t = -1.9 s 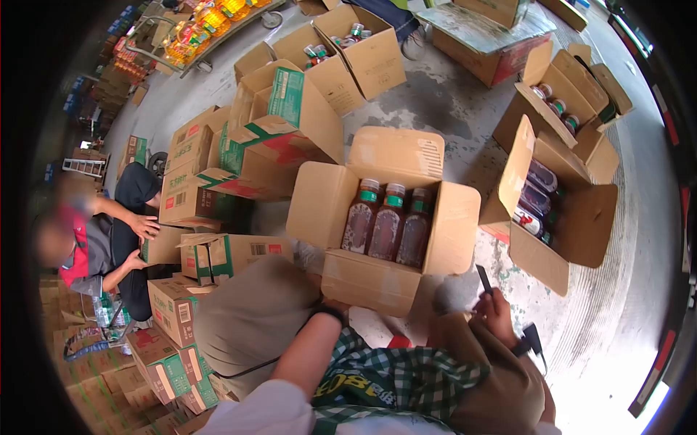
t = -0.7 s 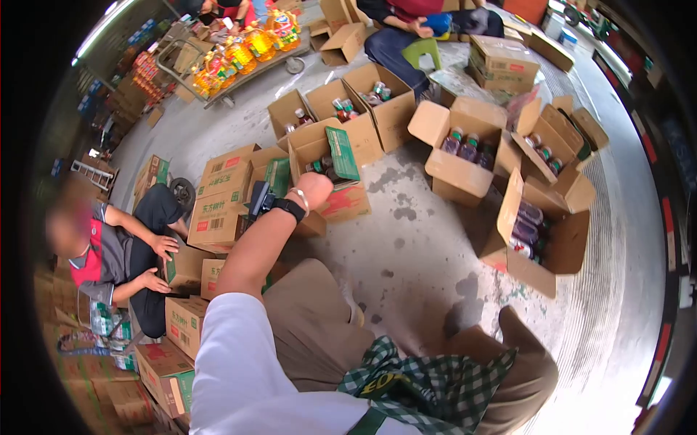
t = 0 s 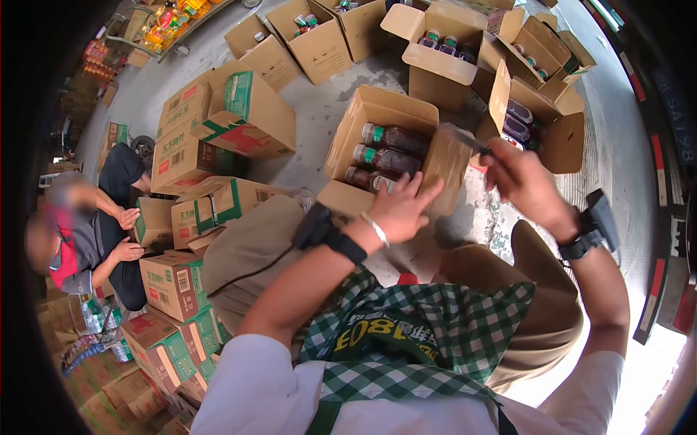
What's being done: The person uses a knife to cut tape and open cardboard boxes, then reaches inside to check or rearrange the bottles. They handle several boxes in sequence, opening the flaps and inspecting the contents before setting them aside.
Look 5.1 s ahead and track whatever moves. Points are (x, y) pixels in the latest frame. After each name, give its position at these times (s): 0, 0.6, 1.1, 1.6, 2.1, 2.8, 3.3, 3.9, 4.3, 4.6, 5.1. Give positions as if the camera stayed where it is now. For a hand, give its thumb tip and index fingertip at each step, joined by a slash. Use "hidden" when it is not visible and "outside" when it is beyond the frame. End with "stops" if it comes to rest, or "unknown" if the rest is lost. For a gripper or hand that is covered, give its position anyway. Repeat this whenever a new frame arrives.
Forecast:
knife: (468, 141) (456, 166) (449, 180) (453, 187) (467, 200) (463, 203) (467, 200) (471, 210) (475, 216) (469, 212) (458, 203)
cardboard box of tea bottles: (390, 154) (386, 154) (389, 158) (394, 160) (392, 164) (418, 167) (420, 165) (422, 168) (391, 165) (443, 139) (411, 154)
left hand: (416, 213)/(428, 179) (396, 208)/(398, 198) (409, 203)/(415, 195) (415, 202)/(420, 194) (393, 216)/(387, 205) (431, 222)/(427, 207) (420, 218)/(421, 214) (424, 221)/(427, 214) (393, 215)/(393, 200) (527, 184)/(533, 157) (417, 203)/(403, 199)
right hand: (490, 163)/(493, 164) (475, 180)/(475, 176) (473, 198)/(473, 195) (468, 196)/(468, 195) (473, 207)/(472, 206) (479, 220)/(482, 220) (486, 220)/(488, 217) (480, 222)/(480, 221) (485, 226)/(483, 223) (516, 208)/(514, 209) (470, 222)/(474, 221)

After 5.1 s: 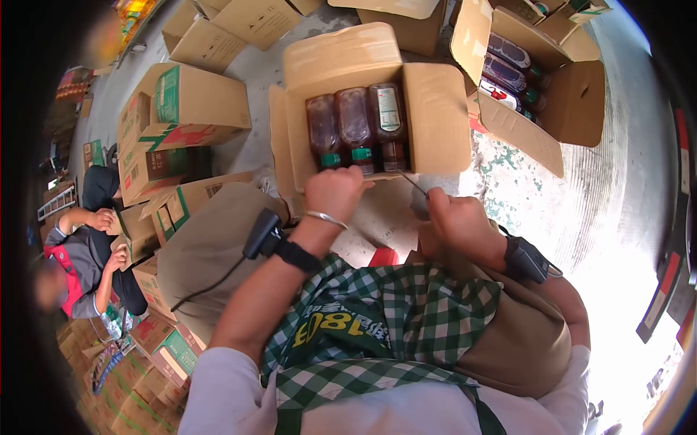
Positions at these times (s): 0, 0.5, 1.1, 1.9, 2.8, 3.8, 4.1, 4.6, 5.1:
knife: (417, 186) (415, 168) (420, 169) (480, 164) (437, 178) (429, 163) (438, 170) (504, 160) (482, 229)
cardboard box of tea bottles: (357, 122) (356, 126) (356, 126) (349, 112) (359, 125) (361, 129) (362, 128) (374, 126) (368, 125)
left hand: (368, 185)/(349, 182) (365, 186)/(359, 188) (361, 186)/(359, 188) (408, 151)/(405, 130) (392, 184)/(373, 186) (382, 189)/(379, 187) (384, 193)/(379, 181) (329, 164)/(315, 167) (342, 180)/(353, 175)
right hand: (434, 211)/(439, 208) (440, 194)/(440, 191) (433, 186)/(433, 184) (483, 187)/(481, 188) (451, 206)/(454, 202) (454, 187)/(452, 182) (461, 191)/(459, 189) (509, 182)/(509, 186) (495, 269)/(499, 279)

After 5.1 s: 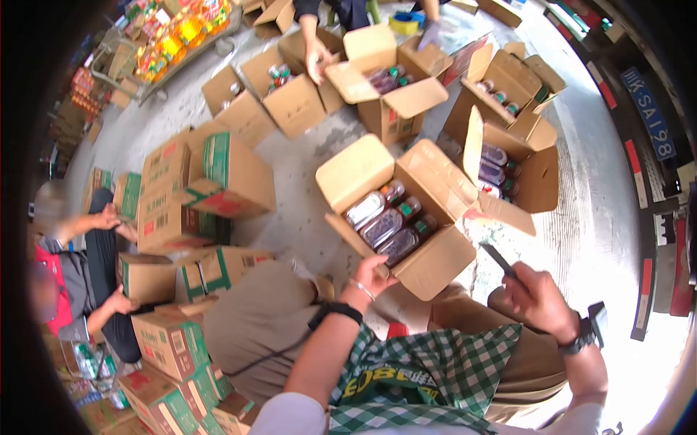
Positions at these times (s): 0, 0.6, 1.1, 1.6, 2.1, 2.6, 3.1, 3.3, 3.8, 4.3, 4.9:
knife: (499, 261) (478, 192) (624, 247) (615, 227) (600, 197) (569, 151) (315, 238) (358, 225) (372, 268) (355, 261) hidden
cardboard box of tea bottles: (394, 217) (400, 121) (379, 148) stops
cardboard box of tea bottles: (231, 176) (231, 176) (231, 176) (231, 176) (231, 176) (231, 176) (231, 172) (228, 174) (292, 224) (308, 228) (315, 229)
left hand: (380, 258)/(386, 256) (328, 126)/(355, 130) (176, 221)/(177, 231) (308, 414)/(311, 412) outside (150, 312)/(152, 307) (221, 159)/(204, 161) (224, 164)/(225, 163) (280, 272)/(278, 269) (333, 277)/(319, 268) (331, 272)/(320, 270)
right hand: (511, 281)/(514, 288) (488, 208)/(488, 211) (628, 268)/(626, 254) (516, 336)/(515, 342) (509, 274)/(513, 283) (586, 187)/(584, 191) (323, 247)/(321, 253) (360, 231)/(361, 236) (374, 275)/(375, 271) (365, 270)/(371, 268) (365, 269)/(366, 267)

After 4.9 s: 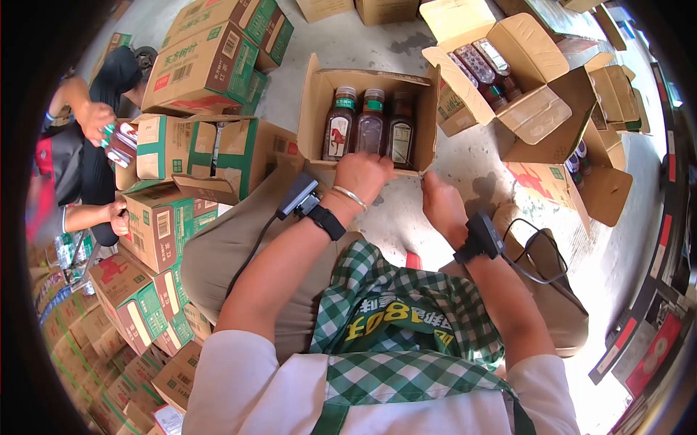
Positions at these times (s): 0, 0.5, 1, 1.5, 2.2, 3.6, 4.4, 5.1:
knife: hidden hidden hidden (440, 189) (433, 187) (447, 191) (455, 204) (498, 164)
cardboard box of tea bottles: (370, 122) (360, 119) (377, 116) (377, 130) (374, 133) (399, 133) (389, 129) (379, 148)
left hand: (391, 177)/(379, 170) (351, 170)/(347, 153) (415, 159)/(402, 153) (399, 190)/(395, 177) (394, 191)/(391, 180) (404, 190)/(401, 190) (382, 192)/(373, 184) (453, 169)/(448, 157)
right hand: (427, 187)/(428, 186) (457, 199)/(458, 200) (472, 187)/(472, 190) (443, 195)/(450, 198) (439, 198)/(440, 196) (459, 216)/(462, 216) (460, 217)/(463, 219) (487, 183)/(476, 188)

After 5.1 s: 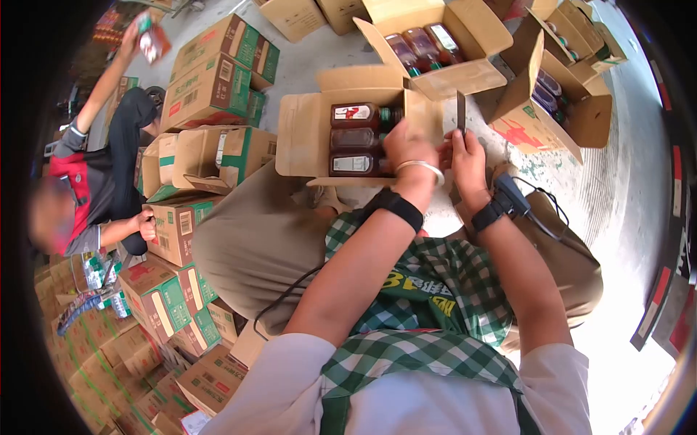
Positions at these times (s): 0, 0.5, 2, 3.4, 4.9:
knife: (461, 114) (412, 175) (488, 171) hidden (347, 35)
cardboard box of tea bottles: (362, 133) (366, 139) (366, 140) (522, 121) (476, 19)
cardboard box of tea bottles: (231, 159) (231, 159) (231, 159) (231, 159) (206, 159)
left hand: (417, 128)/(412, 119) (371, 200)/(364, 183) (325, 145)/(308, 130) (449, 126)/(455, 132) (236, 137)/(245, 153)
right hand: (455, 134)/(447, 142) (423, 196)/(432, 198) (482, 182)/(482, 187) (560, 160)/(555, 143) (357, 48)/(359, 51)

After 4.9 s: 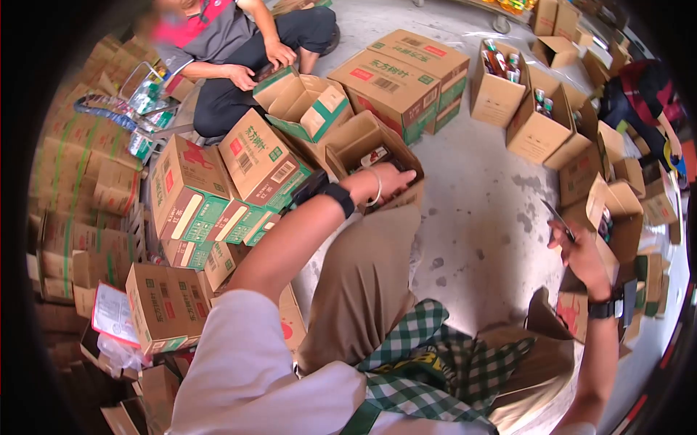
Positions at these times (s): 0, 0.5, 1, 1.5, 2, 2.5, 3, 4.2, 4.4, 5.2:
knife: (556, 217) (487, 250) (480, 274) (474, 293) (468, 291) (548, 289) (515, 289) (503, 276) (503, 278) (499, 294)
cardboard box of tea bottles: (372, 161) (383, 179) (456, 226) (454, 226) (452, 229) (457, 221) (475, 233) stops
left hand: (415, 176)/(399, 187) (417, 222)/(409, 207) (447, 282)/(444, 274) (444, 281)/(439, 272) (442, 281)/(438, 272) (490, 261)/(483, 249) (472, 278)/(473, 263) (464, 269)/(467, 268) (465, 270)/(468, 268) (458, 271)/(460, 265)
right hand: (555, 235)/(550, 231) (495, 267)/(494, 265) (473, 294)/(478, 295) (473, 299)/(478, 303) (468, 298)/(471, 301) (538, 298)/(530, 301) (515, 293)/(516, 299) (510, 292)/(515, 297) (508, 293)/(514, 298) (500, 300)/(504, 301)

